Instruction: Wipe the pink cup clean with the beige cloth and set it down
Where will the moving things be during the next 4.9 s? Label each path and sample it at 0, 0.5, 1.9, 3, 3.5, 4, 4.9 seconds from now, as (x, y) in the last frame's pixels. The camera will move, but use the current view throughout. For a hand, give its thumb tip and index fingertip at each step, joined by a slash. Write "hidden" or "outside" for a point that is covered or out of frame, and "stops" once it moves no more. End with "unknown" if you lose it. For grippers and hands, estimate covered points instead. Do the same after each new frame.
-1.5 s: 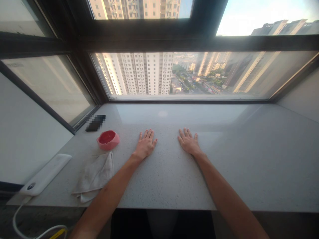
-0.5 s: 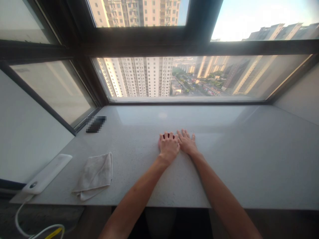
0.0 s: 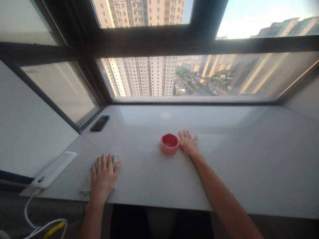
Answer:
pink cup: (169, 144) (169, 144) (169, 144) hidden hidden (165, 139) (165, 146)
beige cloth: (101, 175) (166, 179) (163, 179) (167, 144) (168, 143) (172, 138) (176, 143)
left hand: (116, 163)/(109, 155) (161, 153)/(154, 139) (151, 137)/(149, 130) (152, 138)/(148, 130) (152, 138)/(149, 131) (154, 134)/(151, 125) (164, 146)/(167, 137)

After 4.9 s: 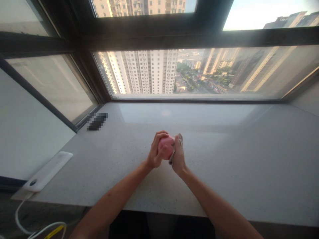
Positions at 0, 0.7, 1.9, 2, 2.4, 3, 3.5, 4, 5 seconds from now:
beige cloth: (178, 143) (179, 143) (183, 141) (183, 141) (182, 144) (178, 146) (182, 140) (178, 145) (183, 140)
left hand: (166, 147)/(168, 137) (170, 154)/(170, 141) (172, 151)/(169, 136) (172, 152)/(170, 137) (170, 147)/(170, 135) (166, 143)/(169, 136) (176, 158)/(170, 140) (166, 141)/(170, 136) (175, 155)/(171, 139)
right hand: (177, 136)/(172, 142) (179, 135)/(174, 142) (180, 135)/(177, 142) (181, 136)/(177, 142) (180, 137)/(176, 143) (172, 139)/(171, 147) (178, 136)/(174, 142) (171, 140)/(171, 149) (179, 135)/(178, 143)

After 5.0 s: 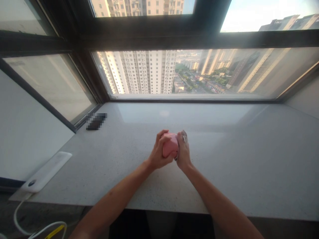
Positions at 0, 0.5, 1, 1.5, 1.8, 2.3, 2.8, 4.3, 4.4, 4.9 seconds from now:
left hand: (175, 153)/(171, 138) (170, 144)/(169, 134) (167, 141)/(167, 133) (174, 149)/(169, 129) (165, 140)/(167, 133) (178, 156)/(172, 139) (166, 142)/(168, 134) (173, 153)/(171, 138) (166, 142)/(168, 133) (170, 146)/(168, 131)
right hand: (179, 134)/(178, 142) (178, 134)/(176, 142) (173, 136)/(174, 145) (179, 133)/(177, 139) (173, 137)/(173, 145) (179, 133)/(177, 138) (175, 135)/(174, 143) (179, 134)/(177, 140) stops

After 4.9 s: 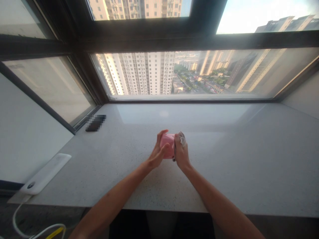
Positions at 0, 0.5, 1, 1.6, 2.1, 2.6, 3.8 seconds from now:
left hand: (168, 146)/(167, 131) (177, 160)/(173, 144) (170, 146)/(168, 134) (175, 156)/(168, 132) (176, 158)/(170, 136) (163, 140)/(166, 132) (165, 145)/(168, 137)

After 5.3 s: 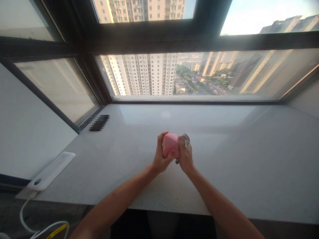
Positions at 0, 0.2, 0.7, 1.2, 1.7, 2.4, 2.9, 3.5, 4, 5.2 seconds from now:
beige cloth: (185, 141) (185, 142) (184, 145) (186, 143) (186, 140) (186, 140) (186, 140) (186, 141) (181, 147) (181, 146)
left hand: (174, 150)/(167, 133) (172, 153)/(169, 134) (167, 142)/(169, 134) (173, 147)/(170, 132) (174, 153)/(168, 134) (172, 151)/(168, 133) (173, 150)/(168, 130) (172, 151)/(168, 133) (166, 140)/(170, 132) (166, 139)/(172, 136)

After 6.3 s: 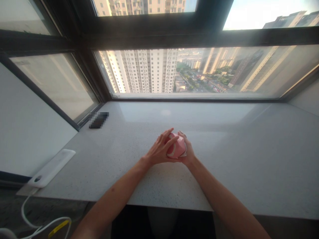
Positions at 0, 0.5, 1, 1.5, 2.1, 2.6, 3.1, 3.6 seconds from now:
pink cup: (176, 145) (175, 145) (171, 146) (170, 146) (170, 146) (170, 146) (176, 145) (169, 147)
beige cloth: (185, 146) (186, 140) (183, 145) (180, 145) (180, 144) (181, 143) (185, 151) (174, 151)
left hand: (179, 164)/(179, 138) (180, 161)/(173, 135) (171, 146)/(173, 135) (170, 138)/(178, 143) (169, 138)/(179, 143) (169, 140)/(173, 135) (181, 161)/(175, 135) (166, 137)/(178, 147)
right hand: (180, 131)/(179, 136) (181, 133)/(182, 138) (176, 141)/(176, 150) (173, 141)/(174, 151) (174, 140)/(174, 150) (174, 138)/(176, 148) (182, 131)/(181, 137) (164, 155)/(172, 159)

